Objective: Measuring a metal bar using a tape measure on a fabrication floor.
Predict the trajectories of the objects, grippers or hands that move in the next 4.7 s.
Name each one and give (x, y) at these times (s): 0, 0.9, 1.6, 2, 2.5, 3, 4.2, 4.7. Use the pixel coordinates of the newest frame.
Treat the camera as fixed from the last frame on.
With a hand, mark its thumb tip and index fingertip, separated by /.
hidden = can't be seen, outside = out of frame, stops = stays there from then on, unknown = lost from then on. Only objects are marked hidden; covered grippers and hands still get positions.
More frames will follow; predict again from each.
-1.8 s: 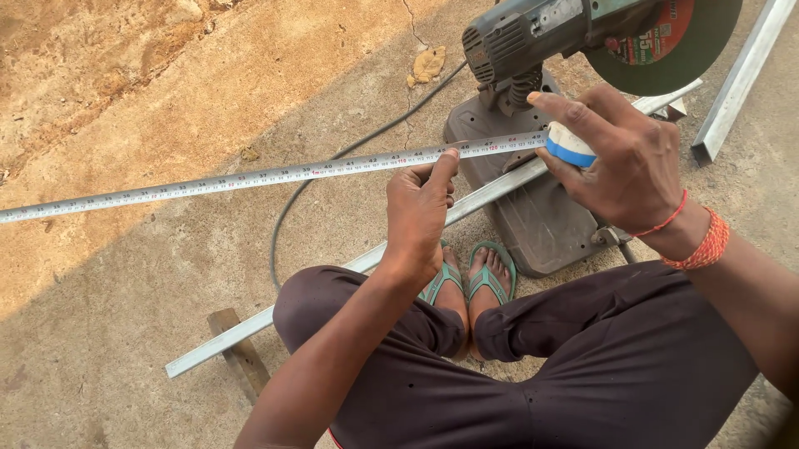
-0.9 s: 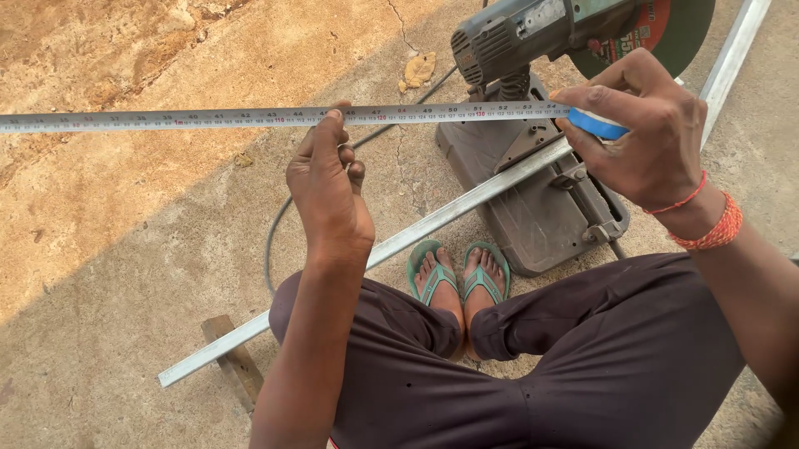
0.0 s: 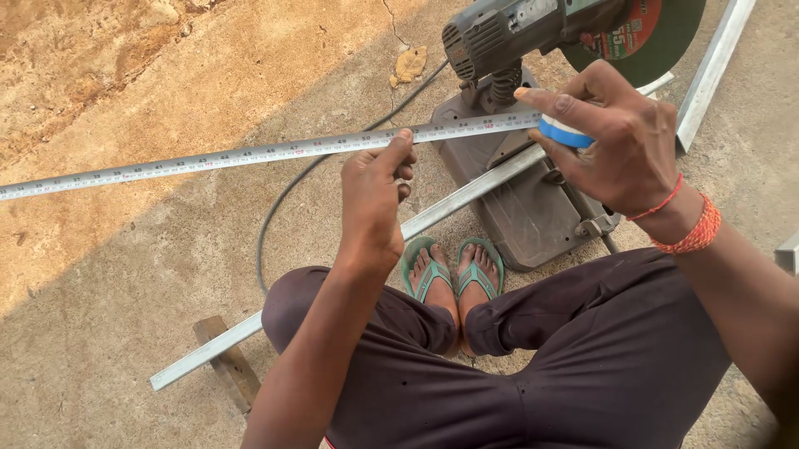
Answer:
blue and white tape measure: (566, 130) (560, 138) (554, 142) (553, 142) (553, 142) (550, 143) (578, 119) (580, 122)
left hand: (406, 134)/(416, 156) (440, 138)/(450, 147) (455, 152)/(453, 155) (454, 153)/(454, 155) (455, 153)/(455, 155) (437, 136)/(449, 143) (348, 115)/(358, 117) (356, 117)/(368, 114)
right hand: (538, 137)/(525, 94) (528, 137)/(516, 116) (523, 143)/(509, 119) (524, 143)/(510, 117) (523, 142)/(509, 118) (516, 143)/(504, 115) (541, 124)/(539, 92) (552, 120)/(549, 98)

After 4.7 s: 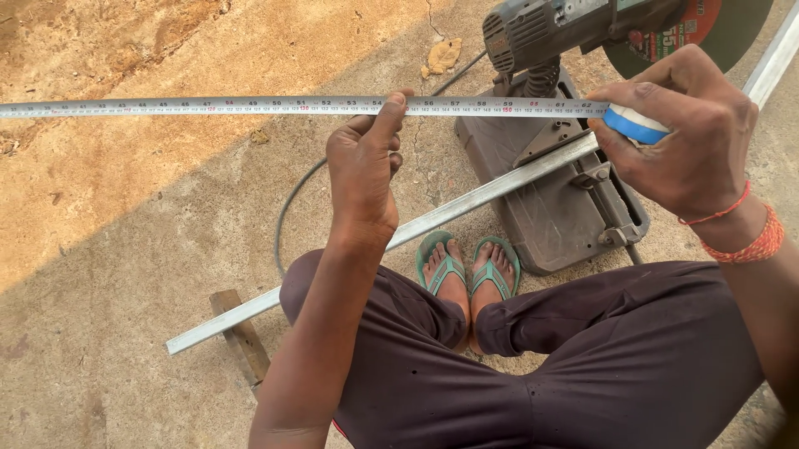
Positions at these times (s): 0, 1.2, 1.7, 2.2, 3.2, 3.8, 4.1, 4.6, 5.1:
blue and white tape measure: (635, 123) (623, 136) (626, 137) (618, 138) (611, 134) (602, 134) (585, 136) (563, 149) (567, 148)
left hand: (400, 102)/(411, 100) (485, 139)/(482, 144) (478, 134)/(484, 124) (467, 130)/(477, 122) (465, 131)/(474, 123) (458, 141)/(468, 139) (460, 144)/(468, 137) (474, 145)/(483, 144) (478, 145)/(487, 142)
right hand: (602, 120)/(603, 96) (589, 132)/(589, 109) (595, 130)/(592, 106) (589, 128)/(584, 112) (574, 129)/(573, 108) (572, 131)/(558, 109) (568, 146)/(521, 128) (559, 153)/(496, 147) (560, 153)/(510, 142)

